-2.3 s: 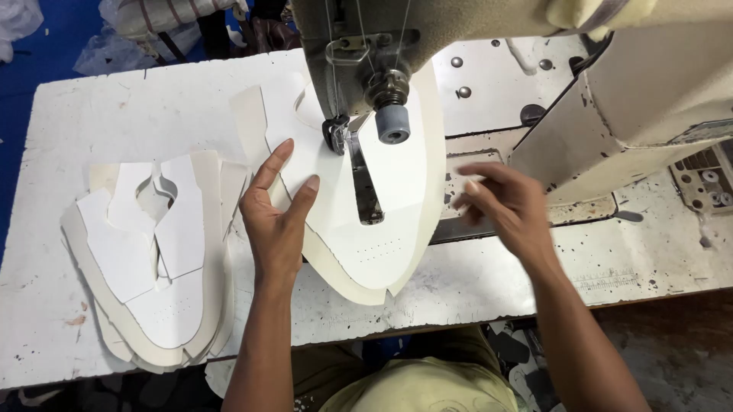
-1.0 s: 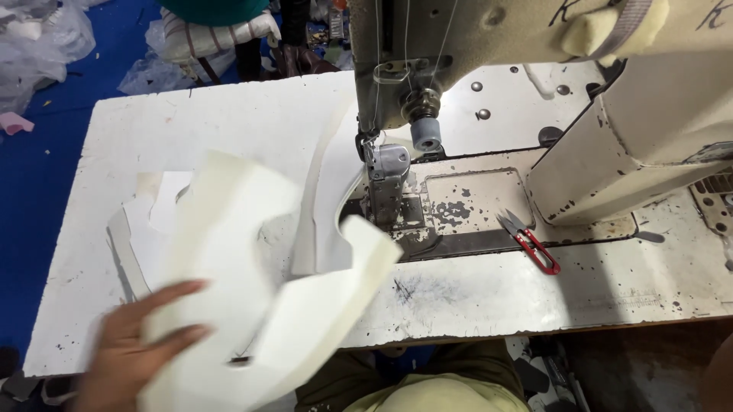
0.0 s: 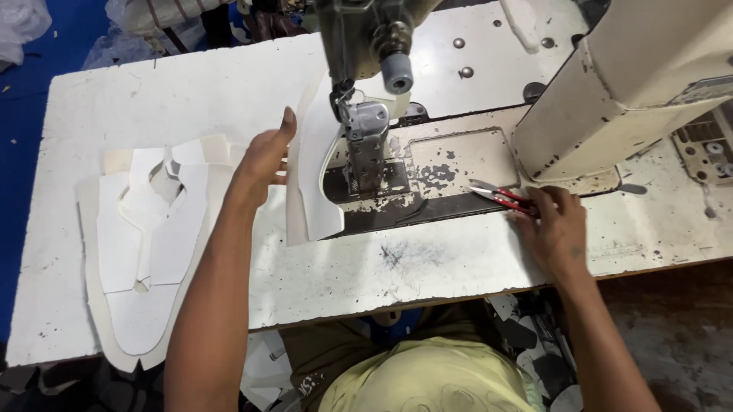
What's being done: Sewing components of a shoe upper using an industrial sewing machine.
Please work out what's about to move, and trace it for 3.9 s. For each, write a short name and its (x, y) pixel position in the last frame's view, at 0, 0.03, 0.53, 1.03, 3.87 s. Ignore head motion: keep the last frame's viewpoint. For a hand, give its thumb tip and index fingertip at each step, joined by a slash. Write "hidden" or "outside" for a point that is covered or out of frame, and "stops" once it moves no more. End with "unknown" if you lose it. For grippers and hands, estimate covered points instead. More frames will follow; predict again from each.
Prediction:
white shoe upper with cream border: (315, 160) (314, 157) (321, 136) (341, 176) (341, 176)
red thread snips: (507, 199) (506, 197) (500, 192) (498, 183) (522, 225)
white sewing thread: hidden hidden hidden (327, 100) (314, 136)
left hand: (294, 123)/(285, 135) (300, 121)/(295, 136) (310, 64)/(306, 59) (317, 88)/(329, 74) (282, 143)/(284, 153)
right hand: (516, 213)/(526, 193) (514, 213)/(525, 192) (508, 211)/(516, 192) (506, 206)/(515, 187) outside

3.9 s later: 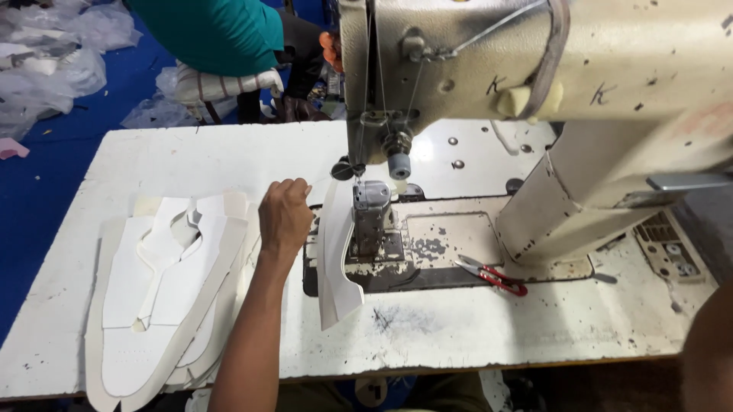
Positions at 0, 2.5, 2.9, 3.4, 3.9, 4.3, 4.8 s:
red thread snips: (493, 276) (493, 276) (485, 264) (462, 262) (417, 260) (417, 255) (466, 252)
white sewing thread: (326, 185) (381, 223) (393, 225) (387, 224) (387, 238) stops
left hand: (300, 189)/(300, 196) (411, 273)/(411, 279) (401, 266)/(399, 266) (392, 259)/(390, 253) (383, 257)/(380, 259) (383, 256)/(380, 257) (383, 246)/(384, 241)
right hand: (688, 172)/(682, 156) (541, 383)/(540, 372) (486, 267)/(488, 250) (460, 266)/(462, 268) (406, 270)/(417, 255) (415, 261)/(429, 258) (461, 257)/(466, 245)

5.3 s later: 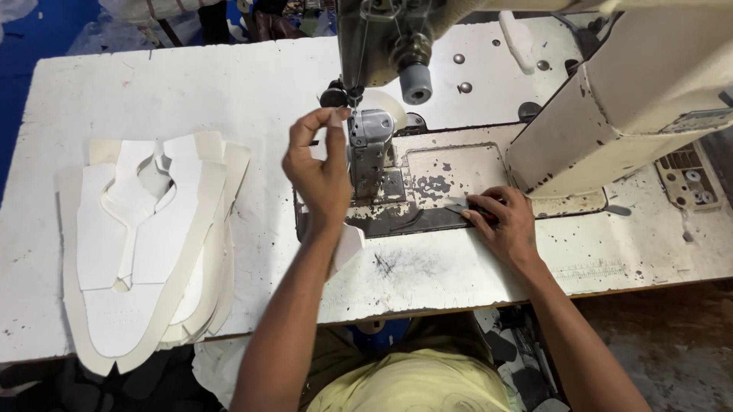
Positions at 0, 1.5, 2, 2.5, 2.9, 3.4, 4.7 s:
red thread snips: (472, 208) hidden hidden hidden (408, 162) stops
white sewing thread: (349, 111) (341, 107) (340, 107) (342, 109) (344, 108) (347, 106) (364, 100)
right hand: (466, 214)/(471, 199) (353, 111)/(366, 95) (356, 113)/(366, 97) (351, 123)/(355, 118) (351, 127)/(355, 123) (354, 126)/(359, 120) (399, 97)/(397, 80)

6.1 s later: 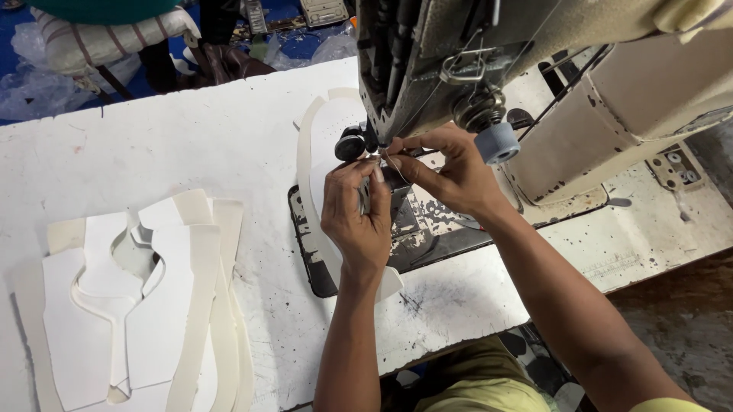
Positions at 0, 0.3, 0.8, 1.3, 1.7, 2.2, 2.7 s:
white sewing thread: (387, 159) (387, 162) (386, 157) (396, 144) (418, 140) (430, 162) (416, 194)
left hand: (377, 171)/(372, 164) (377, 171)/(372, 165) (377, 170)/(373, 164) (382, 170)/(363, 158) (377, 175)/(357, 158) (376, 167)/(361, 146) (379, 170)/(371, 155)
right hand: (404, 166)/(405, 144) (397, 165)/(392, 148) (390, 164)/(392, 155) (409, 151)/(399, 147) (459, 134)/(445, 127) (452, 171)/(442, 171) (447, 220)/(445, 218)

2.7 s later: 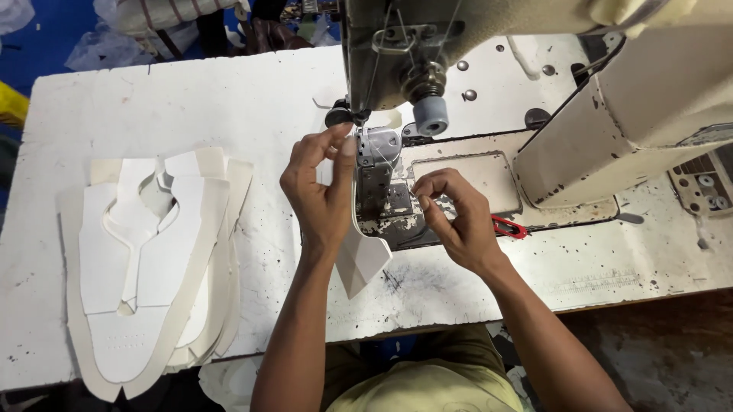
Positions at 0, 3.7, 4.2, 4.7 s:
white shoe upper with cream border: (352, 235) (340, 159) (338, 177) (356, 198)
left hand: (349, 140)/(348, 127) (331, 192)/(292, 151) (329, 175)/(302, 149) (104, 276)/(58, 297)

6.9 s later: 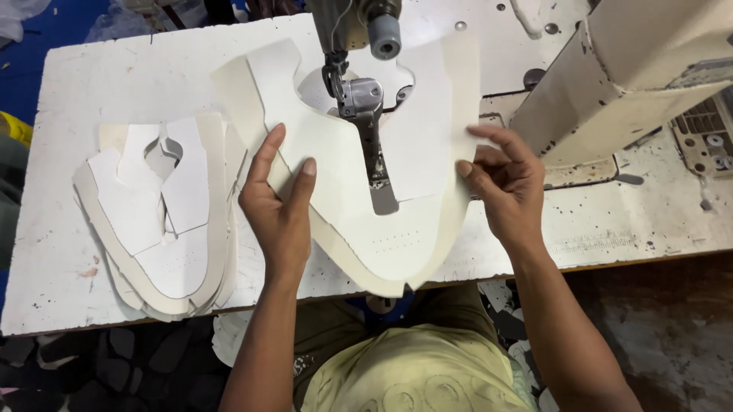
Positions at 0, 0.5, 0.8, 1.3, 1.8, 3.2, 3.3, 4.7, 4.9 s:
white shoe upper with cream border: (366, 177) (360, 130) (359, 126) (356, 149) (353, 152) (352, 123) (357, 121) (347, 134) (351, 134)
red thread snips: (481, 178) (481, 178) (481, 178) hidden hidden (472, 185) (474, 186) (381, 62) (381, 59)
left hand: (312, 163)/(281, 129) (309, 130)/(284, 99) (307, 135)/(271, 100) (331, 167)/(319, 140) (327, 167)/(313, 137) (328, 141)/(309, 114) (330, 137)/(307, 109) (240, 29)/(233, 30) (235, 28)/(219, 30)
right hand: (459, 167)/(470, 131) (451, 142)/(452, 123) (471, 127)/(474, 116) (357, 98)/(355, 80) (367, 93)/(367, 85) (496, 189)/(503, 175) (470, 170)/(475, 151) (387, 63)/(404, 60) (383, 55)/(399, 67)

